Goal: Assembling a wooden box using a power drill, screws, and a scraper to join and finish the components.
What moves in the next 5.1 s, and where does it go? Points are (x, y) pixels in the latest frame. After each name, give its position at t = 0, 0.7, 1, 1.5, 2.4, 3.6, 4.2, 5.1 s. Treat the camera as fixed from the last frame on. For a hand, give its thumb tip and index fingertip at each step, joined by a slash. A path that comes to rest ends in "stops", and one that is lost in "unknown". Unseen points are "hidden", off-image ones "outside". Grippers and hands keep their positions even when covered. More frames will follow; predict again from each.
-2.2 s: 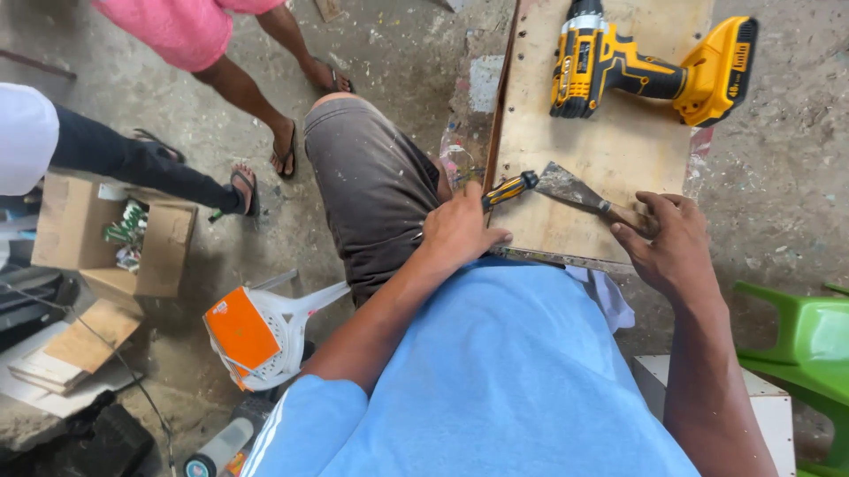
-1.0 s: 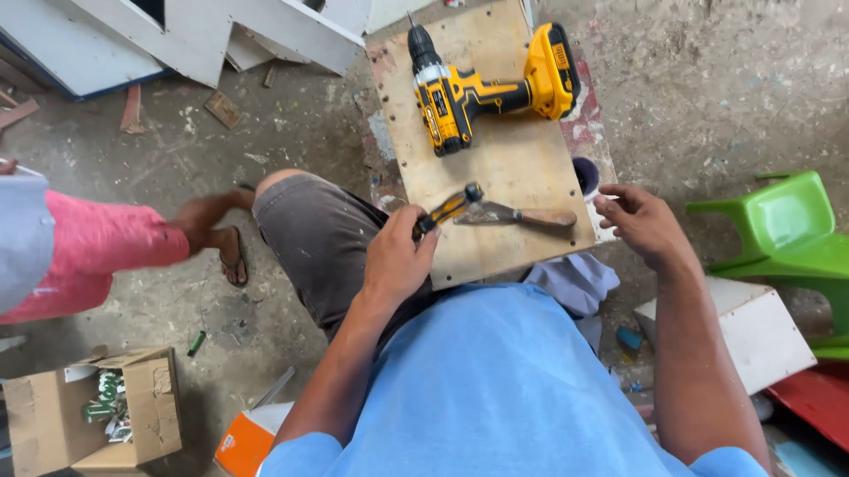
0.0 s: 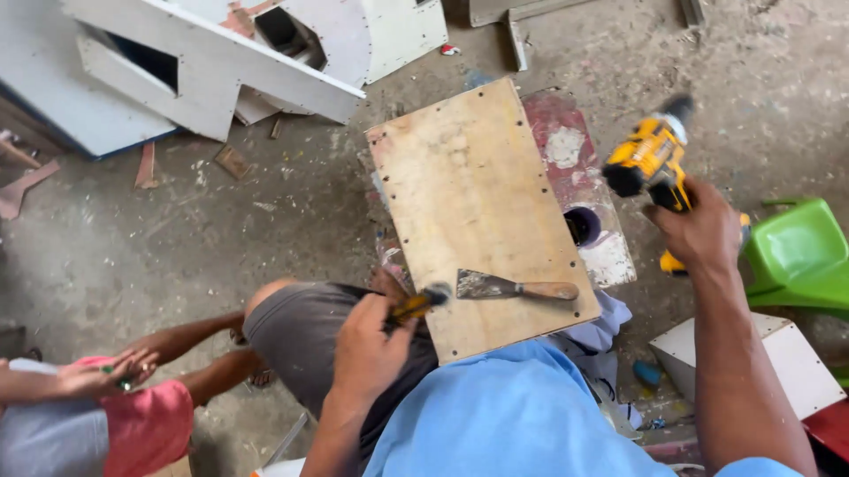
yellow and black cordless drill: (666, 183) (588, 273) (587, 253) (580, 261) (557, 287) stops
black and yellow screwdriver: (411, 309) (530, 305) (527, 297) (360, 305) (333, 182) (343, 158) (350, 165) (355, 196)
wooden-handled metal scraper: (515, 288) (529, 289) (528, 286) (377, 294) (350, 176) (354, 144) (361, 157) (369, 192)
wooden box with white and bare plywood faces: (480, 219) (480, 219) (480, 219) (475, 212) (462, 165) (464, 137) (473, 200) (468, 209)
left hand: (409, 325)/(398, 318) (511, 305)/(515, 288) (510, 298)/(507, 289) (407, 308)/(390, 313) (382, 187)/(360, 172) (373, 143)/(371, 162) (381, 149)/(380, 168) (386, 200)/(378, 210)
right hand: (648, 211)/(669, 182) (581, 290)/(596, 281) (582, 270)/(589, 262) (592, 250)/(569, 245) (567, 72)/(532, 71) (551, 100)/(537, 97) (527, 78)/(498, 106) (525, 226)/(536, 199)

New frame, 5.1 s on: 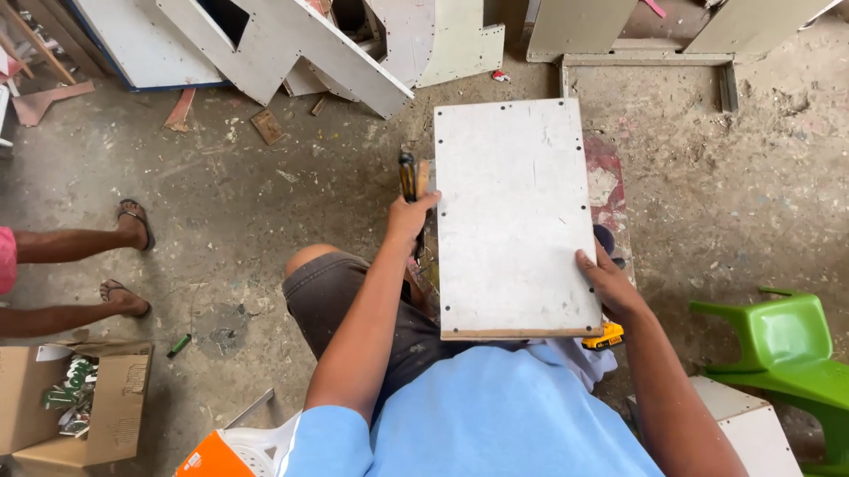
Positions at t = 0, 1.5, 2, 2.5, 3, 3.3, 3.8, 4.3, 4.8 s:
yellow and black cordless drill: (605, 333) (605, 333) (596, 257) (610, 278) (749, 345) (824, 374) outside (707, 5) outside
black and yellow screwdriver: (409, 183) (499, 226) (513, 218) (506, 215) (506, 215) (506, 215) (538, 235) (533, 264) (533, 264)
wooden-handled metal scraper: (423, 183) (517, 274) (517, 274) (517, 274) (517, 274) (517, 274) (528, 274) (532, 286) (532, 286)
left hand: (438, 193)/(426, 201) (477, 241)/(459, 214) (520, 251)/(509, 210) (518, 224)/(491, 180) (464, 184)/(445, 189) (452, 183)/(421, 180) (537, 256)/(522, 220) (538, 121)/(527, 100) outside
right hand: (570, 245)/(581, 225) (613, 303)/(623, 299) (578, 296)/(599, 287) (592, 315)/(621, 304) (678, 353)/(693, 359) (710, 351)/(715, 359) (839, 220)/(834, 219) (674, 100)/(689, 85) (612, 79)/(634, 52)

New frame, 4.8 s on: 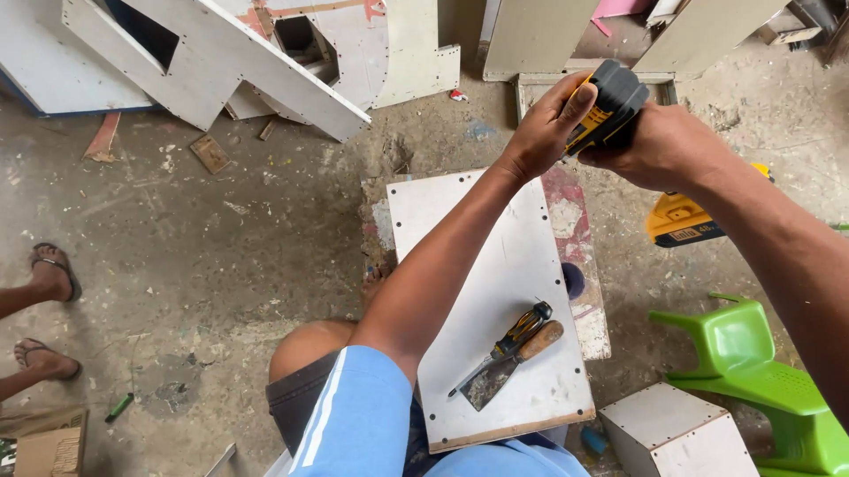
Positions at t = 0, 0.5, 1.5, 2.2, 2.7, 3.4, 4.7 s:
yellow and black cordless drill: (630, 133) (616, 126) (600, 127) (582, 161) (588, 160) stops
left hand: (585, 89)/(608, 78) (577, 90)/(593, 82) (555, 96)/(571, 81) (550, 58)/(572, 93) (553, 62)/(559, 104) stops
right hand: (585, 160)/(604, 128) (572, 159)/(594, 124) (561, 160)/(590, 120) (537, 161)/(539, 164) (548, 164)/(552, 157) stops

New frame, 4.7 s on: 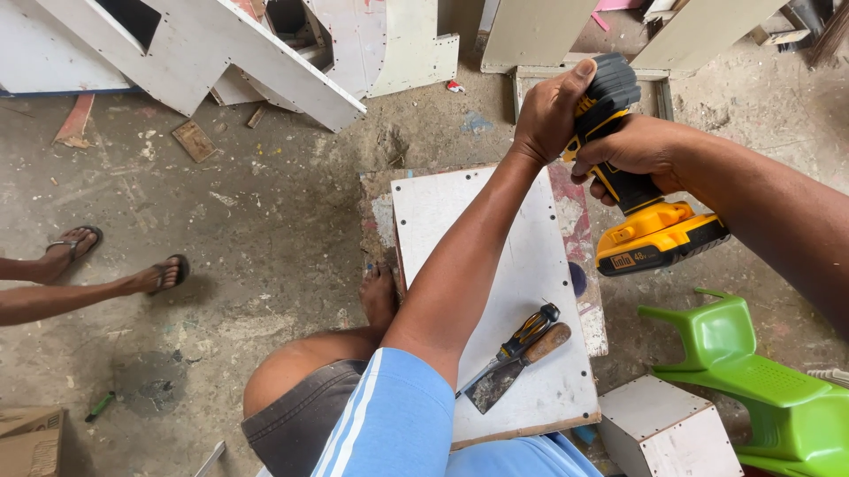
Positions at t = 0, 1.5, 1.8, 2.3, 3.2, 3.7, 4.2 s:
yellow and black cordless drill: (621, 166) (634, 147) (637, 137) (637, 138) (700, 242) (722, 372) (651, 336)
left hand: (585, 65)/(588, 106) (583, 59)/(597, 93) (568, 55)/(586, 83) (566, 55)/(578, 88) (539, 166)/(526, 131) (475, 147)/(470, 123) (466, 228)/(458, 201)
right hand: (577, 171)/(578, 165) (589, 163)/(584, 161) (595, 155)/(590, 152) (593, 157)/(591, 151) (670, 257)/(657, 219) (703, 371)/(685, 345) (635, 350)/(654, 287)

